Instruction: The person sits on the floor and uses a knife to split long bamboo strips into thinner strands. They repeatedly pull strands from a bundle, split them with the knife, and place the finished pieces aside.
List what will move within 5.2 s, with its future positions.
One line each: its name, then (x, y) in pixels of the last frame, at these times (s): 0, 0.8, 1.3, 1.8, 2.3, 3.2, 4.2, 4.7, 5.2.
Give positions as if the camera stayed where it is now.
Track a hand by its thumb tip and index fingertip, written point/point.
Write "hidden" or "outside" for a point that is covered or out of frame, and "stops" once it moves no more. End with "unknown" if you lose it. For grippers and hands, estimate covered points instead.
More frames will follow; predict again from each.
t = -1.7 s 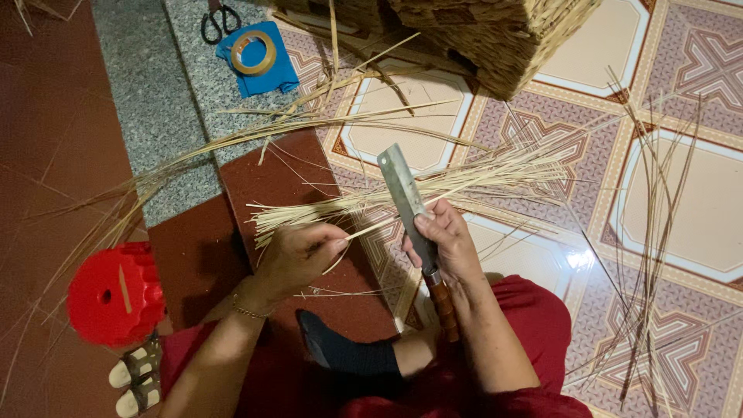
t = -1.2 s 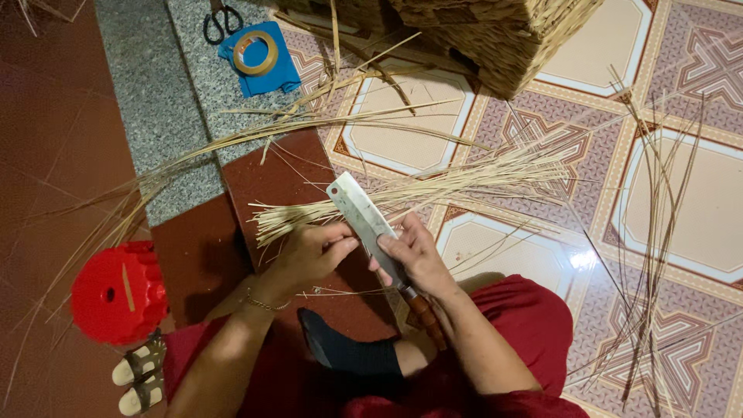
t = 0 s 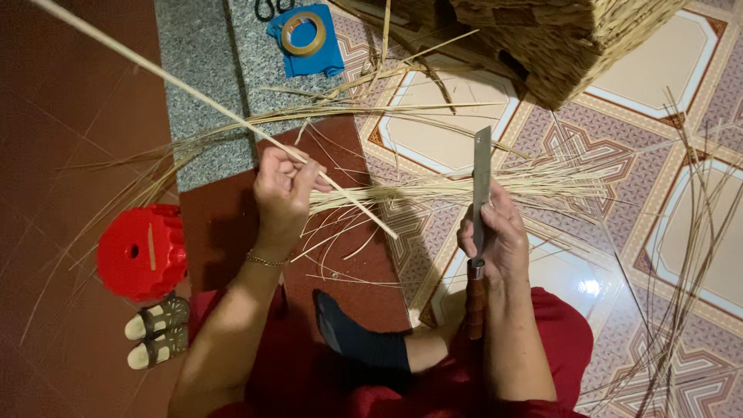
knife with wooden handle: (478, 236) (461, 238) (472, 229) (475, 229) (465, 244) (474, 254) (536, 226) (531, 223) (520, 226)
long pale bamboo strip: (238, 120) (219, 135) (218, 129) (220, 127) (279, 128) (716, 355) hidden hidden hidden
long pale bamboo strip: hidden hidden hidden hidden hidden hidden hidden (419, 192) (384, 190)
left hand: (313, 164)/(304, 158) (284, 145)/(278, 134) (253, 125)/(261, 123) (255, 122)/(263, 128) (203, 137)/(198, 133) outside/(742, 316) (394, 185)/(391, 176) (398, 177)/(401, 181) (365, 186)/(365, 193)
right hand: (485, 209)/(477, 171) (462, 208)/(452, 172) (473, 193)/(463, 162) (480, 195)/(468, 162) (480, 197)/(485, 170) (500, 212)/(494, 192) (564, 188)/(562, 172) (557, 184)/(553, 168) (538, 192)/(530, 172)

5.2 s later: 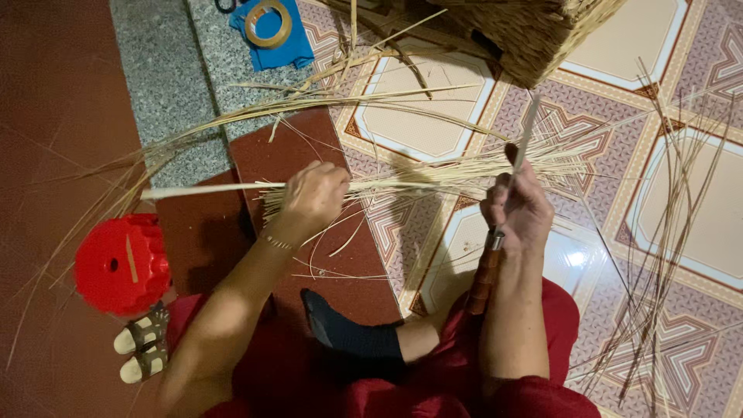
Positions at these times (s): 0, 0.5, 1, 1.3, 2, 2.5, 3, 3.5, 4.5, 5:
knife with wooden handle: (504, 207) (441, 224) (418, 232) (450, 219) (386, 252) (418, 235) (449, 221) (507, 209) (439, 224) (409, 240)
long pale bamboo strip: (366, 181) (343, 183) (423, 170) (493, 146) (520, 134) (514, 131) (381, 162) (282, 160) (340, 204) (410, 188)
left hand: (345, 179)/(346, 185) (307, 193)/(307, 190) (341, 207)/(343, 197) (320, 211)/(324, 209) (348, 216)/(348, 220) (344, 221)/(348, 220) (310, 199)/(313, 196) (236, 187)/(235, 184) (274, 227)/(275, 225) (341, 226)/(346, 224)
right hand: (519, 171)/(510, 151) (433, 194)/(427, 179) (411, 201)/(405, 178) (447, 184)/(443, 165) (376, 227)/(373, 214) (411, 206)/(410, 192) (450, 187)/(445, 173) (523, 173)/(520, 146) (439, 194)/(431, 164) (401, 212)/(401, 200)

